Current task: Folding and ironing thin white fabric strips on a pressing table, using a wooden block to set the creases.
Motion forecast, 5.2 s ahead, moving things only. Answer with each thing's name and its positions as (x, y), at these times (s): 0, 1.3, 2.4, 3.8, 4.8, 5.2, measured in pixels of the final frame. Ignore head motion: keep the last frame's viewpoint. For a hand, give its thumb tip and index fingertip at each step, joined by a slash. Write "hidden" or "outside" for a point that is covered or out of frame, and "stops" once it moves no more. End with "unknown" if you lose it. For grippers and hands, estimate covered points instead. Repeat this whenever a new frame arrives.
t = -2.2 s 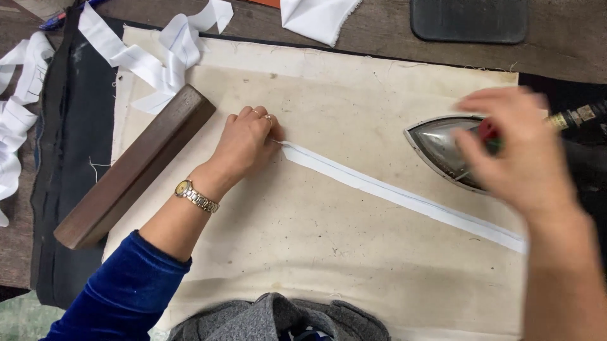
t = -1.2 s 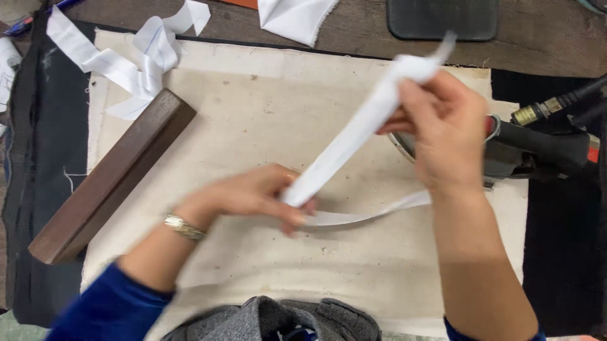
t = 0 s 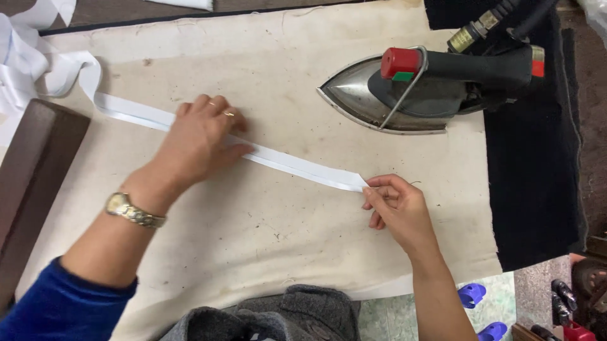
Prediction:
long folded white fabric strip: (213, 138) (206, 122) stops
left hand: (242, 152)/(240, 132) (330, 173)/(332, 157) (339, 176)/(336, 172) (320, 168)/(323, 162) (320, 174)/(321, 168) (314, 189)/(324, 169)
right hand: (365, 191)/(366, 186) (355, 180)/(355, 175) (353, 182)/(351, 175) stops

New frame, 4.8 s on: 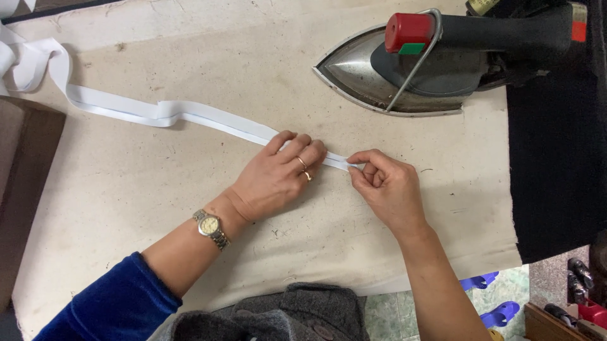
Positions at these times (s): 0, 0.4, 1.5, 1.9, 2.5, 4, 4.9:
steam iron with black handle and red knob: (444, 59) (444, 59) (444, 59) (444, 59) (456, 131) (441, 193) (438, 189)
long folded white fabric strip: (192, 112) (192, 112) (188, 113) (180, 114) stops
left hand: (317, 166)/(319, 159) (311, 182)/(322, 159) (322, 191)/(334, 159) (321, 194)/(332, 158) (320, 197)/(331, 160) (311, 185)/(318, 160) (286, 151)/(292, 151)
right hand: (352, 172)/(350, 164) (353, 172)/(350, 163) (353, 174)/(350, 166) (447, 67)/(446, 13) (430, 127)/(442, 134) (424, 202)/(439, 205) (417, 198)/(436, 196)

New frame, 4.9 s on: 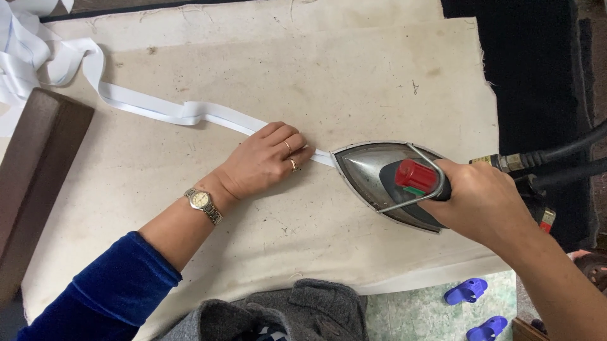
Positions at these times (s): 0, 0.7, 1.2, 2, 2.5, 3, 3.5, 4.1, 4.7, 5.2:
steam iron with black handle and red knob: (438, 189) (429, 186) (421, 181) (407, 174) (401, 171) (391, 166) (389, 162) stops
long folded white fabric strip: (209, 113) (209, 112) (207, 112) (207, 113) (200, 112) (201, 111) (208, 112) (198, 102) (185, 100) (183, 100)
left hand: (302, 149)/(308, 149) (303, 153)/(309, 150) (284, 141)/(297, 139) (277, 139)/(296, 135) (266, 133)/(275, 132) (266, 134)/(273, 134) (163, 110)/(156, 72) (141, 87)/(144, 52) (245, 127)/(250, 127) (243, 128)/(248, 128)
right hand: (421, 195)/(437, 194) (416, 195)/(427, 190) (408, 192)/(418, 180) (394, 183)/(406, 173) (384, 181)/(399, 173) (376, 173)/(389, 167) (368, 171)/(383, 168) stops

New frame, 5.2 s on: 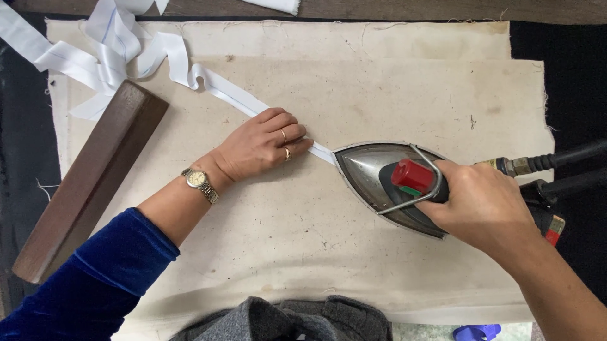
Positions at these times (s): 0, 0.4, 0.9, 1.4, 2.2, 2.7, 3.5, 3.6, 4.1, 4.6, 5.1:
steam iron with black handle and red knob: (441, 192) (431, 186) (425, 183) (426, 182) (412, 175) (410, 173) (401, 168) stops
long folded white fabric strip: (254, 108) (255, 108) (240, 97) (242, 99) (244, 101) (231, 92) (230, 93) (230, 92) (241, 98) (241, 98) (287, 133)
long dark brown wooden block: (91, 181) (91, 181) (91, 181) (91, 181) (91, 181) (91, 181) (91, 181) (91, 181) (91, 181) (109, 160) (176, 67)
left hand: (304, 140)/(309, 141) (303, 140)/(310, 141) (294, 131)/(307, 123) (291, 130)/(296, 131) (288, 131)/(296, 130) (276, 123)/(283, 123) (277, 123)/(283, 122) (277, 125)/(284, 122) (158, 104)/(158, 89) (144, 169)/(109, 124) (200, 104)/(233, 69)
right hand: (421, 201)/(435, 196) (409, 195)/(426, 188) (403, 188)/(421, 189) (404, 188)/(421, 187) (389, 179)/(407, 180) (389, 179)/(405, 177) (380, 174)/(396, 174) (375, 171)/(393, 170) (374, 167)/(388, 170) (379, 171)/(386, 173) (376, 173)/(387, 172)

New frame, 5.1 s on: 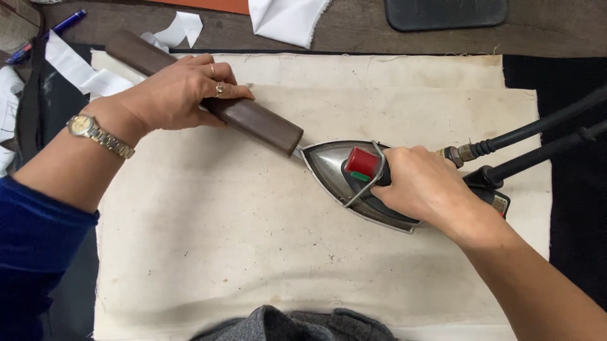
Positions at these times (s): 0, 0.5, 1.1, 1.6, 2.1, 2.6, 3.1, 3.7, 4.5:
steam iron with black handle and red knob: (400, 185) (397, 183) (411, 189) (435, 199) (459, 212) (471, 219) (486, 227) (499, 236) (519, 246)
long folded white fabric strip: (298, 152) hidden hidden hidden hidden hidden (238, 95) (252, 106) (288, 117)
long dark brown wooden block: (204, 93) (216, 91) (228, 102) (248, 114) (270, 126) (284, 135) (298, 144) (310, 151) (330, 163)
left hand: (221, 125)/(252, 94) (232, 121)/(263, 96) (240, 127)/(273, 109) (260, 141)/(292, 122) (282, 158)/(314, 134) (296, 164)/(327, 142) (308, 176)/(338, 151) (319, 183)/(350, 157) (334, 192)/(367, 167)
right hand: (380, 189)/(390, 188) (381, 189)/(387, 186) (399, 196)/(409, 200) (422, 207)/(433, 213) (441, 224)/(456, 226) (455, 234)/(468, 237) (474, 246)/(479, 244) (485, 249)/(489, 248) (501, 257)/(512, 258)

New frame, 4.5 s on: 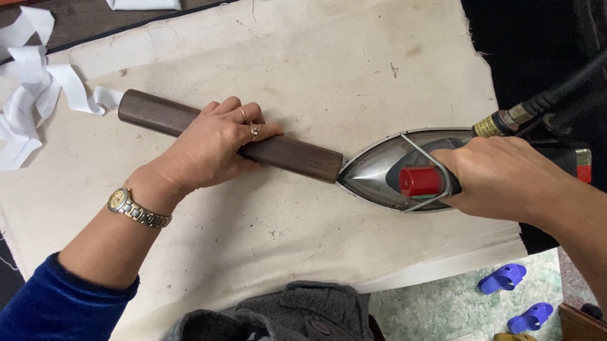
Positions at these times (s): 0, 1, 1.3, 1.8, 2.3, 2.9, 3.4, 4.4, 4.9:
steam iron with black handle and red knob: (460, 170) (488, 134) (419, 81) (390, 68) stops
long folded white fabric strip: (109, 98) (124, 109) (124, 109) (124, 109) (174, 130) (238, 131) (260, 135) (264, 142) (239, 130)
long dark brown wooden block: (230, 136) (248, 141) (267, 146) (113, 227) (92, 236) stops
left hand: (256, 166)/(283, 129) (275, 171)/(297, 137) (290, 170)/(313, 142) (154, 243)/(160, 199) (143, 135)/(135, 112) (202, 144)/(200, 112) (116, 125)/(110, 120) (140, 135)/(132, 109) (72, 106)/(64, 106)
right hand: (442, 187)/(454, 186) (461, 115)/(483, 129) (385, 64)/(411, 57) (372, 85)/(372, 82) (337, 179)/(340, 171) (430, 159)/(437, 158) (450, 161)/(455, 160) (451, 166)/(454, 166) (416, 162)/(417, 165)

